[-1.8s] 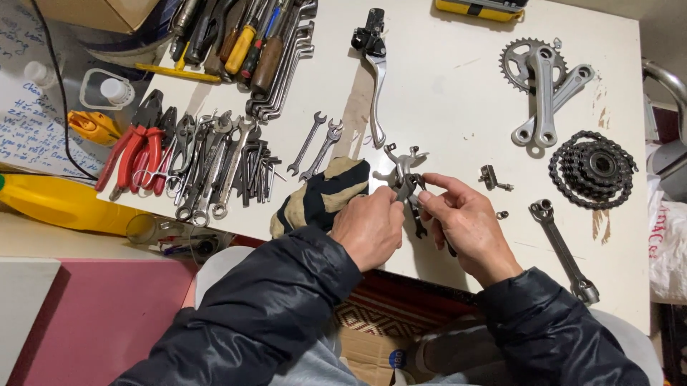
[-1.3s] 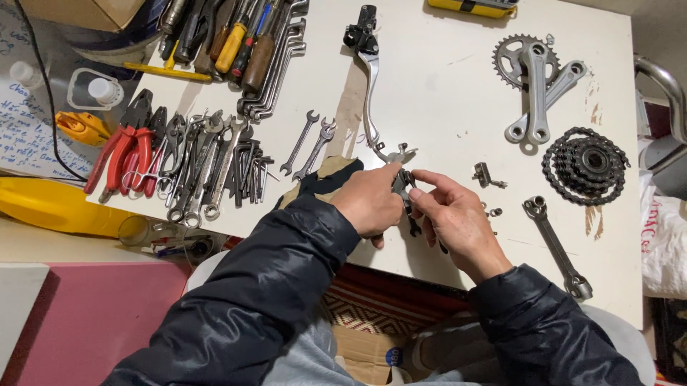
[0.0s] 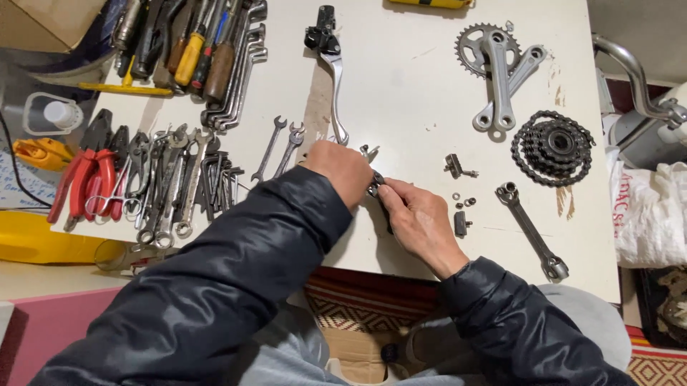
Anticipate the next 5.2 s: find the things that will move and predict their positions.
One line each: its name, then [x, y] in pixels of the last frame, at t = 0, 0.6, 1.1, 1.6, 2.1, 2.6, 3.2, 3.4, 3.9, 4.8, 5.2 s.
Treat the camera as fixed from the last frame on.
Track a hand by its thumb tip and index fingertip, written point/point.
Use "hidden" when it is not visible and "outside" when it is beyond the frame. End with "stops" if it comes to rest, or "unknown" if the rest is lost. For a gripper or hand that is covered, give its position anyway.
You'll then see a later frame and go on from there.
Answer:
larger gray open-end wrench: hidden [335, 170] [349, 175] [376, 211] [364, 205] [373, 209] [372, 210] [370, 211] [366, 214] [349, 210] [342, 184]
small black open-end wrench: hidden [392, 185] [406, 194] [415, 182] [405, 187] [396, 188] [399, 189] [394, 192] [390, 200] [389, 202] [408, 188]
left hand: [349, 171]/[346, 182] [342, 168]/[334, 176] [343, 164]/[338, 174] [375, 214]/[380, 230] [363, 202]/[367, 207] [373, 201]/[373, 207] [380, 204]/[377, 212] [379, 206]/[369, 207] [368, 208]/[362, 211] [357, 205]/[358, 212] [341, 173]/[335, 179]
right hand: [383, 189]/[379, 182] [384, 187]/[381, 187] [386, 190]/[382, 197] [397, 182]/[393, 184] [410, 192]/[398, 184] [397, 191]/[387, 183] [389, 198]/[392, 171] [384, 200]/[390, 185] [378, 207]/[384, 201] [381, 209]/[383, 205] [379, 200]/[383, 198]

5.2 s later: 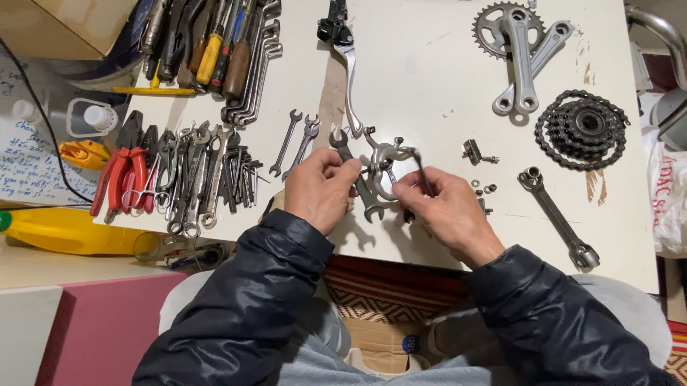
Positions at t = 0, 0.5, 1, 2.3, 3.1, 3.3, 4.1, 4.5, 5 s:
larger gray open-end wrench: [357, 178] [348, 189] [362, 198] [391, 203] [380, 196] [376, 192] [367, 191] [371, 191] [222, 157]
small black open-end wrench: [424, 179] [432, 174] [427, 168] [417, 190] [421, 190] [420, 191] [419, 189] [420, 188] [455, 186]
slim dark open-end wrench: [398, 194] [398, 194] [398, 194] [403, 195] [405, 197] [405, 198] [404, 195] [405, 195] [391, 211]
left hand: [356, 166]/[351, 173] [363, 193]/[359, 191] [364, 202]/[367, 213] [396, 193]/[400, 206] [383, 199]/[362, 163] [376, 197]/[359, 168] [367, 196]/[364, 185] [368, 199]/[364, 186] [223, 176]/[225, 162]
right hand: [394, 192]/[399, 191] [401, 184]/[403, 183] [416, 166]/[413, 176] [414, 200]/[411, 200] [417, 195]/[413, 203] [418, 194]/[414, 203] [415, 194]/[411, 203] [416, 193]/[417, 192] [448, 188]/[441, 186]

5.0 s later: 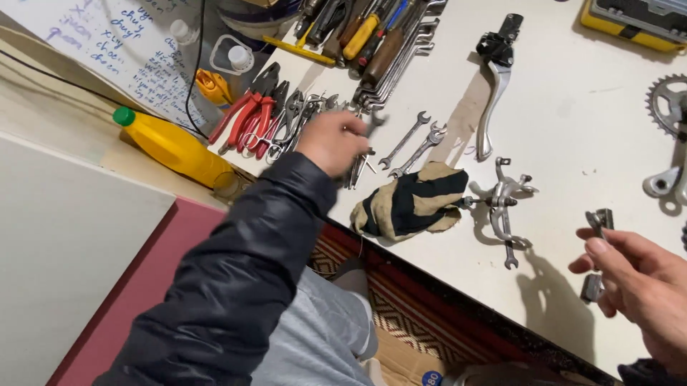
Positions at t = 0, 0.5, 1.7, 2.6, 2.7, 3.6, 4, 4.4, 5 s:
larger gray open-end wrench: [367, 130] [281, 130] [281, 120] [281, 116] [281, 116] hidden hidden hidden hidden
small black open-end wrench: [603, 244] [600, 248] [593, 255] [510, 240] [461, 223] [342, 179] [333, 176] [337, 179] [365, 192]
long silver combination wrench: [334, 146] [334, 146] [334, 146] [339, 133] [341, 130] [328, 152] stops
left hand: [359, 148]/[363, 135] [284, 136]/[282, 130] [289, 139]/[291, 130] [340, 168]/[326, 165] [342, 171]/[333, 161] [303, 164]/[300, 152] [300, 165]/[300, 153] [309, 170]/[308, 163] [304, 150]/[301, 152]
right hand: [596, 243]/[581, 237] [601, 251]/[588, 239] [596, 257]/[579, 245] [495, 254]/[492, 232] [444, 236]/[444, 212] [343, 186]/[336, 160] [341, 178]/[323, 156] [334, 184]/[330, 166] [352, 201]/[356, 179]

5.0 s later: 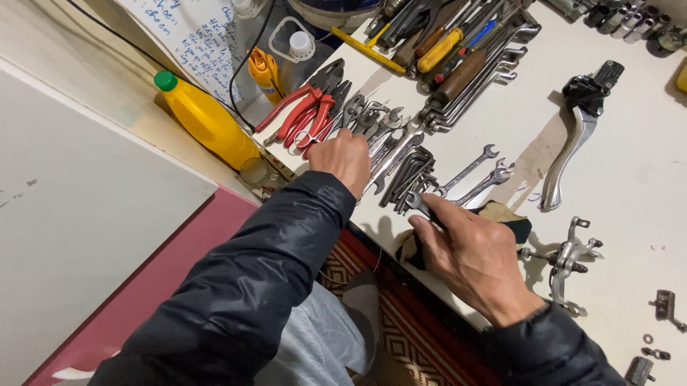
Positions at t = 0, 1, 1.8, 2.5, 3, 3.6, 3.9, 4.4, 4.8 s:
small black open-end wrench: [432, 216] [459, 258] [464, 264] [466, 266] [464, 265] [468, 266] stops
left hand: [357, 154]/[353, 155] [368, 149]/[357, 145] [347, 150]/[343, 151] [342, 151]/[346, 161] [360, 163]/[348, 163] [349, 153]/[334, 151] [338, 149]/[329, 150] [349, 159]/[341, 153] [352, 181]/[336, 163]
right hand: [417, 222]/[422, 200] [445, 264]/[450, 241] [448, 269]/[453, 244] [448, 269]/[453, 245] [448, 270]/[452, 245] [451, 273]/[454, 250] [452, 274]/[456, 251] stops

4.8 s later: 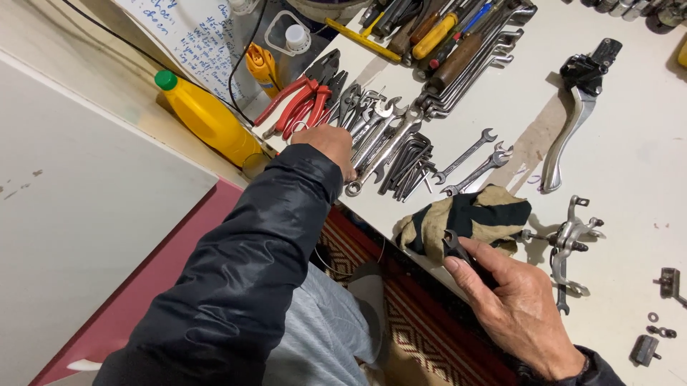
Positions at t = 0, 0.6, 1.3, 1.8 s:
left hand: [352, 177]/[335, 160] [342, 169]/[335, 159] [341, 164]/[343, 161] [373, 183]/[348, 168]

